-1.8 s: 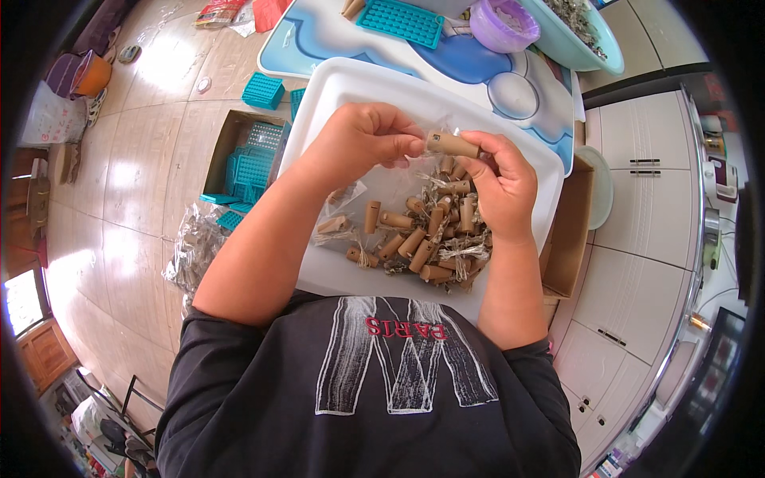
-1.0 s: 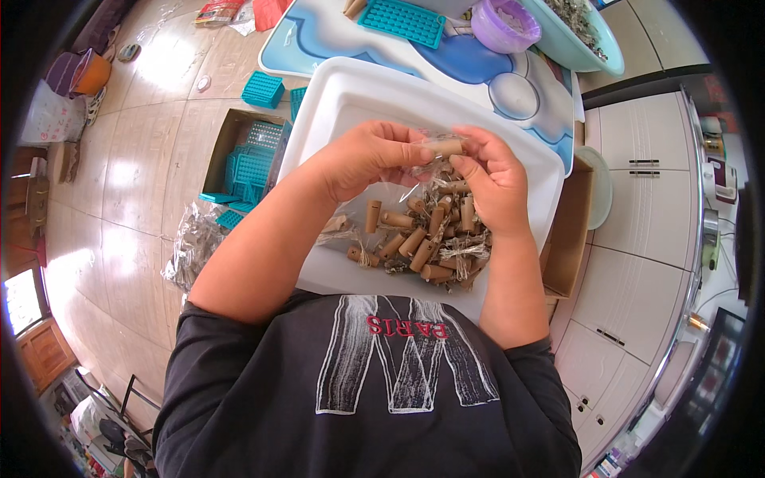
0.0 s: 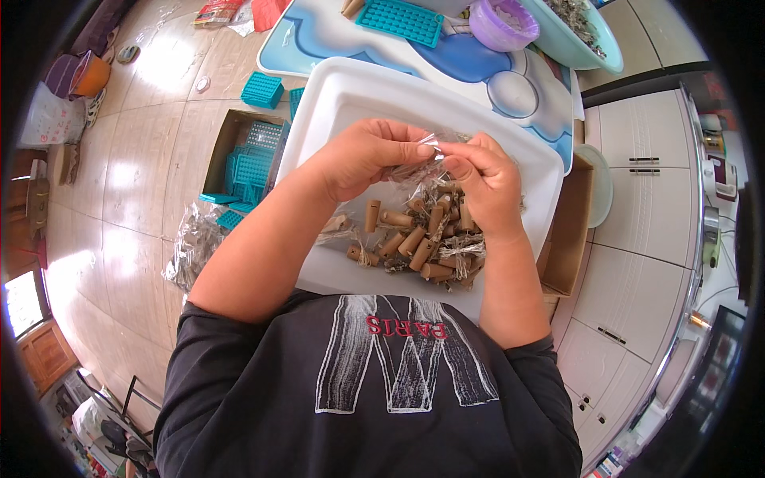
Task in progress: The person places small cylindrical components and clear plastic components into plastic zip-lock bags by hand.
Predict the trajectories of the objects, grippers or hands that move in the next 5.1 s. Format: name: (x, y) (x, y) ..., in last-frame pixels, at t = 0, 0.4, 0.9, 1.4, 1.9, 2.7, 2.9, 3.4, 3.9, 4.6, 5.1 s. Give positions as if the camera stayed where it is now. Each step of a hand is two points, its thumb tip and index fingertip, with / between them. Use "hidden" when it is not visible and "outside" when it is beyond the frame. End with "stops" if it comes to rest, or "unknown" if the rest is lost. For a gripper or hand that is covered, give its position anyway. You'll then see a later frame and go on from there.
brown cylinder with cord: (421, 157) (418, 156) (423, 176) (421, 166) (419, 163) (419, 163) (423, 163) (422, 164) (415, 150) (420, 157) hidden
left hand: (431, 149)/(436, 148) (425, 132)/(434, 133) (434, 146)/(441, 142) (429, 140)/(436, 136) (425, 131)/(429, 129) (421, 129)/(425, 126) (423, 130)/(427, 127) (413, 130)/(425, 133) (415, 122)/(417, 122) (421, 134)/(421, 130) (376, 133)/(386, 123)
right hand: (438, 163)/(441, 149) (443, 155)/(446, 144) (448, 144)/(455, 135) (538, 124)/(530, 127) (460, 141)/(456, 140) (458, 142)/(458, 138) (459, 143)/(459, 139) (472, 128)/(462, 140) (472, 129)/(462, 134) (465, 126)/(456, 134) (513, 118)/(498, 110)

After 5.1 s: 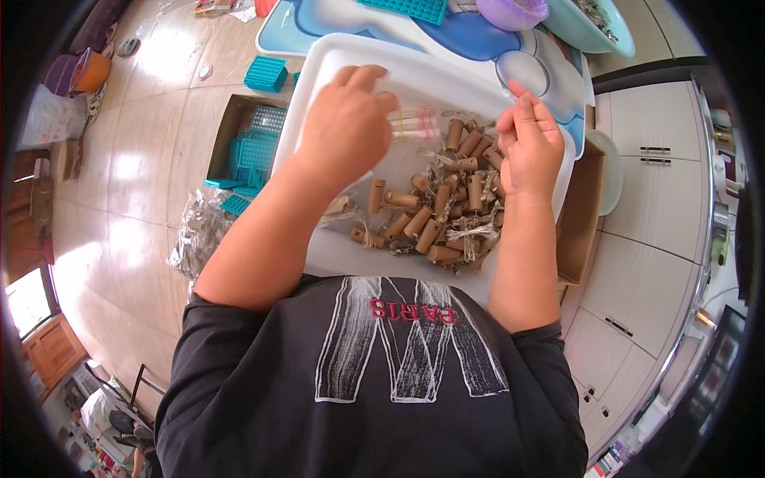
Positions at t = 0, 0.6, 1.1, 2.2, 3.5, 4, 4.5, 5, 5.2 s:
brown cylinder with cord: (377, 196) (397, 155) (419, 113) (436, 121) (480, 108) (452, 117) (439, 128) (427, 127) (415, 134)
small clear plastic bag: hidden hidden hidden hidden (406, 113) (414, 116) (424, 135) (429, 132) (430, 128)
left hand: (378, 112)/(388, 101) (372, 200)/(378, 183) (422, 115)/(416, 114) (424, 108)/(420, 110) (401, 110)/(396, 116) (415, 124)/(410, 125) (433, 135)/(430, 134) (432, 130)/(432, 127) (432, 117)/(436, 117)
right hand: (521, 96)/(506, 88) (532, 102)/(512, 102) (493, 118)/(464, 123) (450, 123)/(450, 113) (484, 121)/(500, 106) (461, 129)/(472, 111) (448, 133)/(445, 121) (447, 132)/(451, 128) (465, 123)/(460, 123)

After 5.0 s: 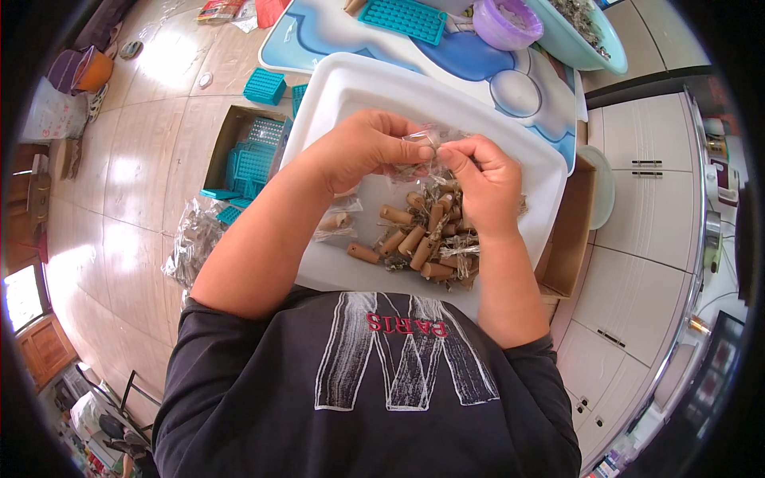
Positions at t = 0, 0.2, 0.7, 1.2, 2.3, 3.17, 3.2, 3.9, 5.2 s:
brown cylinder with cord: (424, 147) (412, 154) (412, 143) (419, 162) hidden (417, 167) (416, 167) (420, 158) (422, 159)
left hand: (429, 150)/(429, 146) (429, 138)/(432, 136) (424, 117)/(431, 125) (432, 133)/(437, 134) (425, 149)/(428, 137) (429, 143)/(432, 139) (429, 142)/(432, 138) (424, 134)/(430, 131) (416, 131)/(425, 123)
right hand: (442, 151)/(447, 148) (460, 143)/(455, 143) (476, 129)/(467, 126) (467, 135)/(453, 139) (447, 145)/(447, 137) (498, 123)/(494, 124) (488, 126)/(488, 125) (540, 123)/(534, 121) (465, 132)/(454, 136)

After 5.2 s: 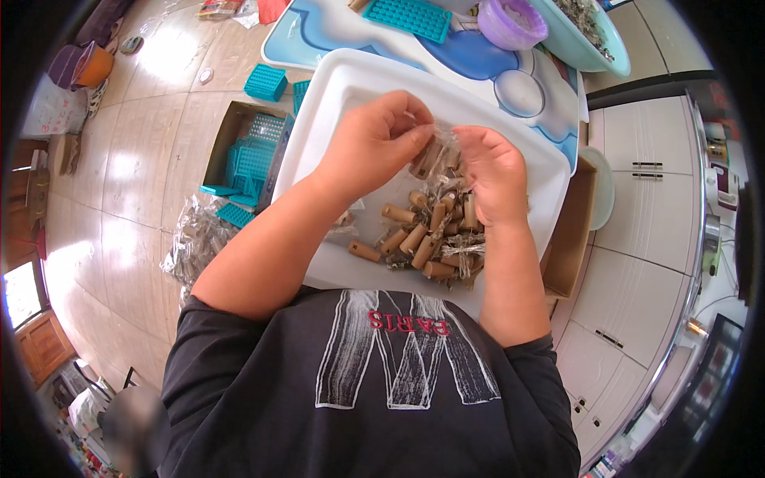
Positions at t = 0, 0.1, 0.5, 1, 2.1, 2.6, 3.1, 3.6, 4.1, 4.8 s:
brown cylinder with cord: (427, 157) (424, 155) hidden hidden (352, 188) (352, 188) hidden hidden hidden hidden
small clear plastic bag: (438, 153) (434, 154) hidden hidden (353, 190) (353, 190) hidden hidden hidden hidden
brown cylinder with cord: hidden hidden hidden hidden hidden (425, 182) (440, 140) (449, 151) (484, 132) (527, 128)
left hand: (421, 129)/(429, 121) (418, 128)/(427, 114) (350, 157)/(353, 157) (392, 183)/(381, 173) (113, 221)/(89, 205) (438, 127)/(436, 124) (435, 136)/(444, 139) (439, 137)/(449, 145) (386, 134)/(371, 121) (354, 121)/(369, 111)
right hand: (469, 130)/(458, 135) (464, 131)/(454, 136) (662, 208)/(647, 193) (594, 312)/(582, 318) (571, 256)/(590, 237) (475, 179)/(474, 173) (512, 145)/(507, 143) (465, 157)/(467, 144) (501, 143)/(499, 129) (534, 144)/(516, 133)

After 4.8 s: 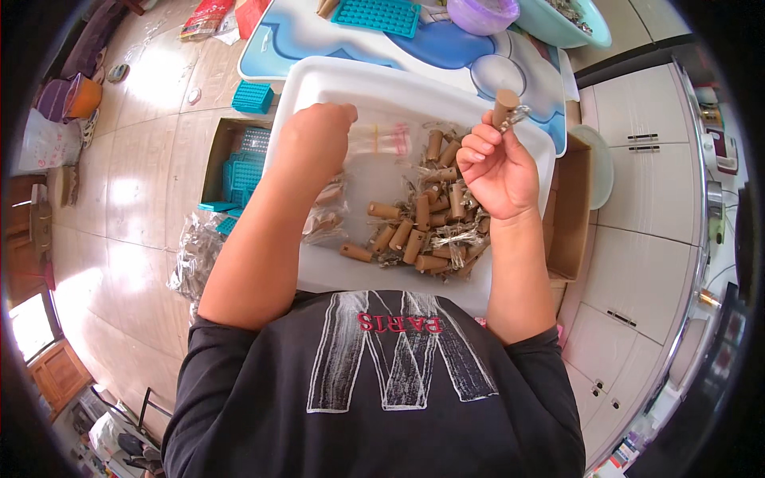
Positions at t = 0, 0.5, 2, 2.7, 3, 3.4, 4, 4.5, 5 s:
brown cylinder with cord: (503, 110) (481, 112) (406, 154) (408, 151) (412, 162) (419, 173) (418, 155) (421, 159) (423, 158)
small clear plastic bag: hidden (399, 124) (414, 154) (413, 146) (420, 154) (424, 165) (428, 147) stops
left hand: (332, 125)/(346, 113) (385, 121)/(384, 115) (422, 136)/(421, 140) (411, 123)/(416, 127) (418, 132)/(420, 129) (429, 144)/(434, 141) (412, 124)/(416, 123) stops
right hand: (513, 125)/(493, 117) (498, 126)/(497, 109) (435, 148)/(433, 137) (434, 144)/(434, 142) (442, 144)/(445, 135) (438, 137)/(443, 131) (501, 122)/(487, 123) (455, 137)/(453, 135) (457, 134)/(456, 132)

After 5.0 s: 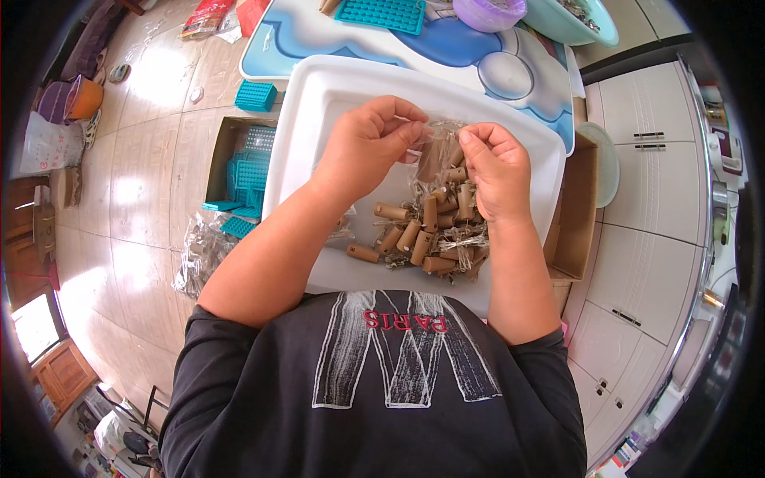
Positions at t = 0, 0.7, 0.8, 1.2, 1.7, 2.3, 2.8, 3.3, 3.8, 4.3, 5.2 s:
brown cylinder with cord: (430, 159) (420, 153) (411, 152) (391, 152) (366, 153) (336, 154) (336, 154) hidden hidden hidden hidden
small clear plastic bag: (438, 152) (429, 150) (422, 149) (335, 156) (335, 156) (335, 156) (335, 156) hidden hidden hidden hidden
brown cylinder with cord: hidden hidden hidden hidden hidden hidden (436, 192) (425, 168) (421, 160) (422, 159) (423, 177)
left hand: (419, 127)/(424, 123) (415, 128)/(417, 118) (404, 122)/(407, 113) (390, 201)/(396, 192) (415, 195)/(406, 183) (436, 213)/(414, 199) (436, 182)/(440, 174) (433, 146)/(450, 142) (428, 140)/(444, 134) (429, 139)/(445, 133) (442, 151)/(441, 161)
right hand: (465, 135)/(464, 133) (450, 130)/(443, 135) (454, 128)/(446, 135) (511, 115)/(498, 105) (460, 134)/(461, 148) (448, 162)/(452, 161) (507, 142)/(511, 133) (506, 126)/(497, 129) (516, 135)/(520, 126) (517, 128)/(518, 142) (496, 126)/(485, 137)

